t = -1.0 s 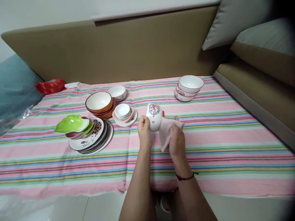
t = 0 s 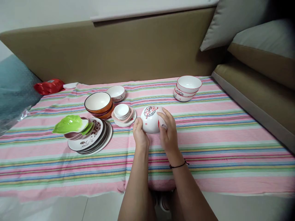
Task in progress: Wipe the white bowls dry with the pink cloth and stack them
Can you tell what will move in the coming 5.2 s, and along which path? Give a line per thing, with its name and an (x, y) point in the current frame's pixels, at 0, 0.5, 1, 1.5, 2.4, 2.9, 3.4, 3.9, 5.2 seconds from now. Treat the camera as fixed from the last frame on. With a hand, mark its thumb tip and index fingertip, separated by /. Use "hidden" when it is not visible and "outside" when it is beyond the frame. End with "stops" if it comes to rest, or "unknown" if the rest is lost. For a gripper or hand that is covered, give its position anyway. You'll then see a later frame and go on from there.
white bowl with red pattern: (151, 119) (147, 117) (159, 127) (157, 125) (156, 127) (155, 122) (169, 121) (155, 129) (151, 125)
pink cloth: (163, 122) (158, 122) (167, 122) (168, 119) (164, 117) (171, 124) (180, 130) (168, 115) (167, 115)
left hand: (141, 116)/(143, 116) (134, 120)/(140, 113) (153, 118)/(151, 127) (151, 118)/(147, 127) (151, 120)/(148, 129) (140, 119)/(138, 130) (153, 117)/(157, 122) (135, 116)/(138, 132) (131, 115)/(133, 130)
right hand: (162, 124)/(157, 113) (154, 133)/(146, 120) (166, 125)/(159, 115) (167, 121)/(163, 108) (163, 121)/(157, 109) (173, 118)/(165, 115) (180, 118)/(176, 118) (170, 116)/(161, 108) (168, 119)/(163, 107)

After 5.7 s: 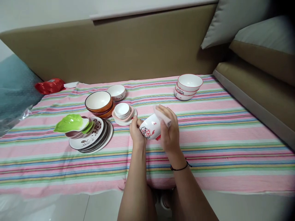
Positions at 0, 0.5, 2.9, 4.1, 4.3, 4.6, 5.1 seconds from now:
white bowl with red pattern: (152, 126) (157, 125) (146, 122) (142, 119) (141, 120) (141, 119) (144, 117)
pink cloth: (163, 117) (171, 132) (161, 120) (162, 129) (160, 132) (158, 136) (156, 138)
left hand: (136, 114)/(135, 129) (133, 113)/(140, 126) (134, 115)/(138, 113) (129, 119)/(132, 113) (127, 119)/(129, 114) (128, 118)/(129, 115) (129, 115)/(131, 113)
right hand: (163, 121)/(156, 107) (172, 117)/(167, 119) (162, 122)/(154, 110) (166, 125)/(156, 120) (169, 122)/(161, 125) (169, 124)/(162, 124) (159, 129)/(157, 128)

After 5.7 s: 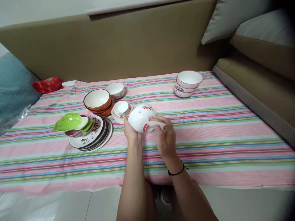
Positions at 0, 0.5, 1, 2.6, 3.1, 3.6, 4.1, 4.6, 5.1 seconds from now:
white bowl with red pattern: (143, 117) (144, 119) (143, 118) (157, 122) (164, 123) (152, 124) (148, 120) (153, 122) (152, 120)
pink cloth: (157, 125) (150, 128) (171, 126) (176, 117) (178, 118) (156, 120) (158, 120) (170, 114) (161, 118)
right hand: (158, 126)/(151, 121) (145, 137)/(140, 132) (180, 116)/(171, 115) (177, 115)/(169, 108) (178, 117)/(170, 114) (151, 128)/(145, 115) (156, 125)/(151, 110) (172, 120)/(169, 104) (159, 123)/(156, 107)

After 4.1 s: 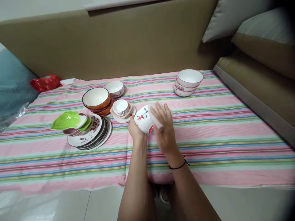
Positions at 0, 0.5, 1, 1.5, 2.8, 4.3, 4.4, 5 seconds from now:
white bowl with red pattern: (147, 119) (152, 121) (152, 119) (151, 118) (150, 122) hidden (155, 121) (152, 124)
pink cloth: (158, 119) (170, 114) (161, 118) (172, 115) (160, 119) (167, 117) (175, 114) (159, 116)
right hand: (155, 124)/(150, 108) (171, 119)/(169, 103) (158, 122)/(155, 106) (173, 117)/(173, 103) (157, 122)/(153, 106) (164, 120)/(160, 105) (180, 115)/(171, 104) (158, 119)/(154, 107)

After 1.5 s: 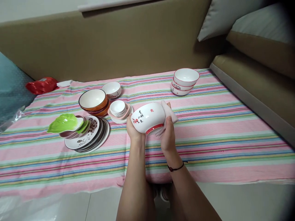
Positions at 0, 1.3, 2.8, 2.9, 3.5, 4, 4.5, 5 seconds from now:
white bowl with red pattern: (148, 118) (147, 123) hidden (152, 121) (149, 124) (155, 124) (162, 125) (151, 122)
pink cloth: (168, 115) (156, 119) (163, 117) (171, 114) (156, 116) (166, 119) (173, 121) (170, 117)
left hand: (132, 112)/(136, 109) (133, 112)/(137, 116) unknown
right hand: (170, 117)/(170, 103) (153, 122)/(149, 107) (160, 120)/(156, 106) (176, 114)/(167, 104) (155, 119)/(150, 107) unknown

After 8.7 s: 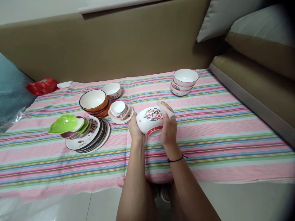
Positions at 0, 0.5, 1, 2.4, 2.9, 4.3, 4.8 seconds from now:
white bowl with red pattern: (151, 122) (150, 123) hidden (151, 120) (156, 121) (148, 122) (157, 120)
pink cloth: (166, 111) (154, 118) (156, 119) (170, 116) (173, 116) (151, 117) (176, 111)
right hand: (166, 114)/(161, 102) (149, 122)/(144, 109) (145, 124)/(142, 114) (171, 112)/(167, 113) (170, 116)/(164, 112) (139, 128)/(137, 113) (180, 111)/(174, 102)

